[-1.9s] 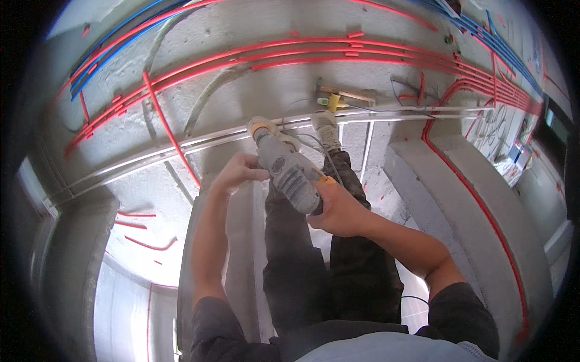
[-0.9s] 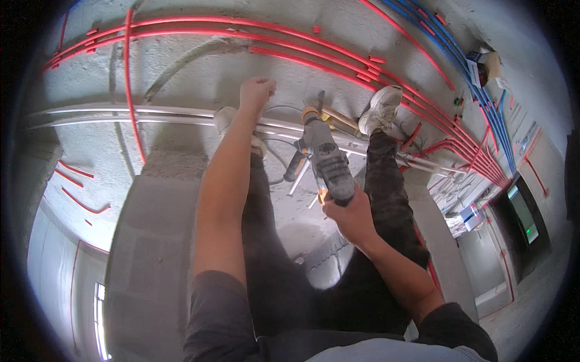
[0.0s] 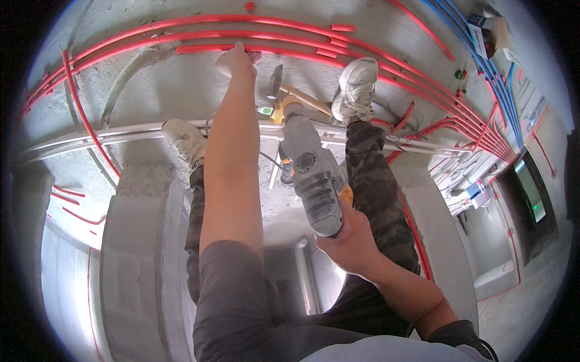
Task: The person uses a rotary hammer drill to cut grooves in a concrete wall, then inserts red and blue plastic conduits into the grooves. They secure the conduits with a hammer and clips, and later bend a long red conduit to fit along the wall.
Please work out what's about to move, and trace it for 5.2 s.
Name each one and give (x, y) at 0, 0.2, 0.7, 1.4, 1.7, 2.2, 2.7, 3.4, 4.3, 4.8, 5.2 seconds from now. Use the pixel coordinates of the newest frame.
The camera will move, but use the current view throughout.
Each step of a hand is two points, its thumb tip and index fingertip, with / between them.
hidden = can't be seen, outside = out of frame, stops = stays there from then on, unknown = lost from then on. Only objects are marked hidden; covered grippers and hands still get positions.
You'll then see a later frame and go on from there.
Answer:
gray and orange rotary hammer drill: (311, 170) (304, 165) (300, 162) (294, 185) (246, 182) (243, 155) (249, 130) (244, 103) (234, 106) (254, 94) (236, 83)
left hand: (239, 43)/(239, 48) (239, 42)/(239, 47) (246, 61)/(248, 69) (258, 135)/(276, 138) (214, 134)/(235, 132) (230, 101)/(249, 108) (230, 88)/(252, 93) (230, 78)/(248, 84) (243, 83)/(251, 85) (252, 82)/(253, 84) (246, 74)/(255, 72)
right hand: (318, 236)/(323, 204) (315, 232)/(319, 200) (312, 224)/(319, 196) (292, 245)/(304, 212) (255, 247)/(270, 216) (254, 239)/(267, 202) (256, 210)/(271, 175) (258, 182)/(274, 150) (231, 176)/(247, 149) (251, 157)/(267, 129) (235, 145)/(252, 115)

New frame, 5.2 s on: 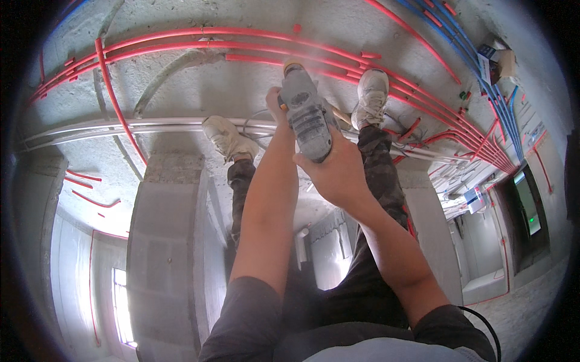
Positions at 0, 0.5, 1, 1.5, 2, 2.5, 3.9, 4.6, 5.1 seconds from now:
gray and orange rotary hammer drill: (304, 112) (304, 108) (305, 115) (217, 165) (192, 122) (203, 122) stops
strip of green wall plugs: (462, 111) (462, 111) (462, 111) (462, 111) hidden hidden (449, 104) (374, 32) (358, 24)
left hand: (287, 87)/(295, 86) (281, 83)/(293, 80) (282, 93)/(288, 91) (200, 145)/(196, 132) (155, 129)/(151, 125) (176, 96)/(172, 87) (404, 77)/(408, 64) (365, 25)/(362, 19) (357, 18)/(356, 14)
right hand: (300, 157)/(312, 136) (296, 151)/(309, 130) (294, 161)/(312, 142) (230, 177)/(242, 155) (226, 127)/(229, 115) (333, 127)/(333, 124) (449, 105)/(448, 99) (373, 28)/(372, 26) (358, 18)/(357, 15)

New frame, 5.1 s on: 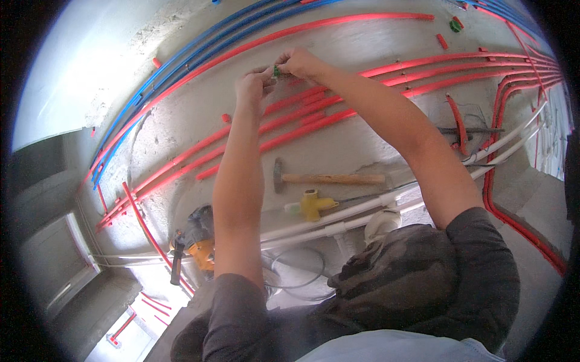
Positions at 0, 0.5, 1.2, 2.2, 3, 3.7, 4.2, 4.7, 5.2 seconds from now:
wooden-handled hammer: (324, 178) (324, 178) (304, 174) (266, 133) (271, 143) (320, 164) (356, 169) stops
strip of green wall plugs: (277, 71) (315, 44) (326, 46) stops
left hand: (269, 69)/(271, 67) (287, 82)/(285, 80) (238, 152)/(234, 149) (240, 148)/(230, 139) (232, 158)/(222, 147) (235, 163)/(226, 154) (371, 92)/(364, 82) (389, 97)/(376, 85) (387, 98)/(375, 84)
right hand: (274, 68)/(274, 68) (313, 40)/(317, 30) (329, 180)/(313, 168) (295, 155)/(295, 144) (293, 153)/(292, 142) (349, 156)/(348, 145) (382, 59)/(384, 42) outside (317, 3)/outside

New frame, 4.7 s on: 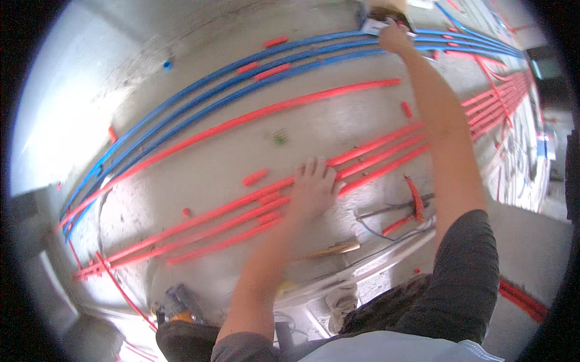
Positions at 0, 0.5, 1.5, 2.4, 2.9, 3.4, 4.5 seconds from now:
wooden-handled hammer: (322, 252) (322, 252) (322, 252) (322, 252) (322, 252) (322, 252) (222, 243)
small cardboard box of fittings: (384, 18) (278, 48) (188, 121) stops
small metal conduit clip: hidden hidden hidden hidden (206, 256) (226, 259) (202, 245)
left hand: (338, 185)/(325, 172) (336, 186)/(324, 171) (209, 264)/(208, 264) (209, 261)/(207, 261) (213, 264)/(208, 260) (226, 262)/(222, 258) (205, 249)/(205, 247)
right hand: (376, 38)/(378, 35) (264, 80)/(251, 64) (201, 100)/(206, 93) (199, 92)/(201, 81) (209, 253)/(211, 249) (229, 258)/(232, 254) (245, 261)/(239, 247)

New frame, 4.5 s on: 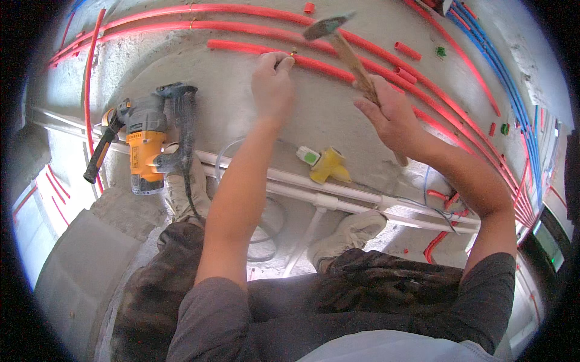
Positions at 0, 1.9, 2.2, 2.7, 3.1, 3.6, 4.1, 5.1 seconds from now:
wooden-handled hammer: (353, 65) (345, 94) (393, 153) (404, 168) stops
long red conduit: (87, 95) (87, 95) (87, 95) (87, 95) (87, 95) (102, 145) (85, 162) (81, 154)
left hand: (290, 61)/(287, 61) (292, 63)/(290, 58) (278, 67)/(279, 58) (112, 58)/(118, 41) (86, 144)/(84, 136) (113, 152)/(111, 151) (102, 154)/(106, 159) (32, 178)/(37, 180)
right hand: (356, 105)/(360, 86) (363, 125)/(364, 105) (415, 179)/(412, 165) (411, 153)/(411, 137) (406, 119)/(399, 100) (438, 189)/(441, 174) unknown

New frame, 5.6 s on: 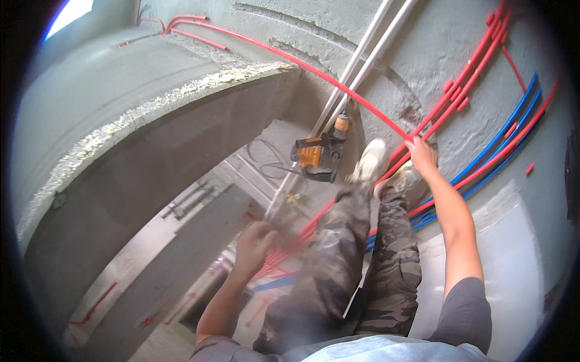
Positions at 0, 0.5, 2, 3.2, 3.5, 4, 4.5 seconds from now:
long red conduit: (304, 65) (341, 80) (312, 48) (305, 62) (305, 60) (304, 63) (259, 45)
left hand: (276, 230)/(274, 227) (373, 94)/(378, 103) (391, 148)/(393, 156) (429, 146)/(431, 153) (429, 145)/(431, 152) (425, 135)/(424, 144) (313, 43)/(308, 43)
right hand: (408, 142)/(416, 145) (426, 157)/(433, 169) (259, 25)/(265, 23) (299, 64)/(304, 62) (299, 62)/(305, 60) (296, 56)/(299, 51) outside

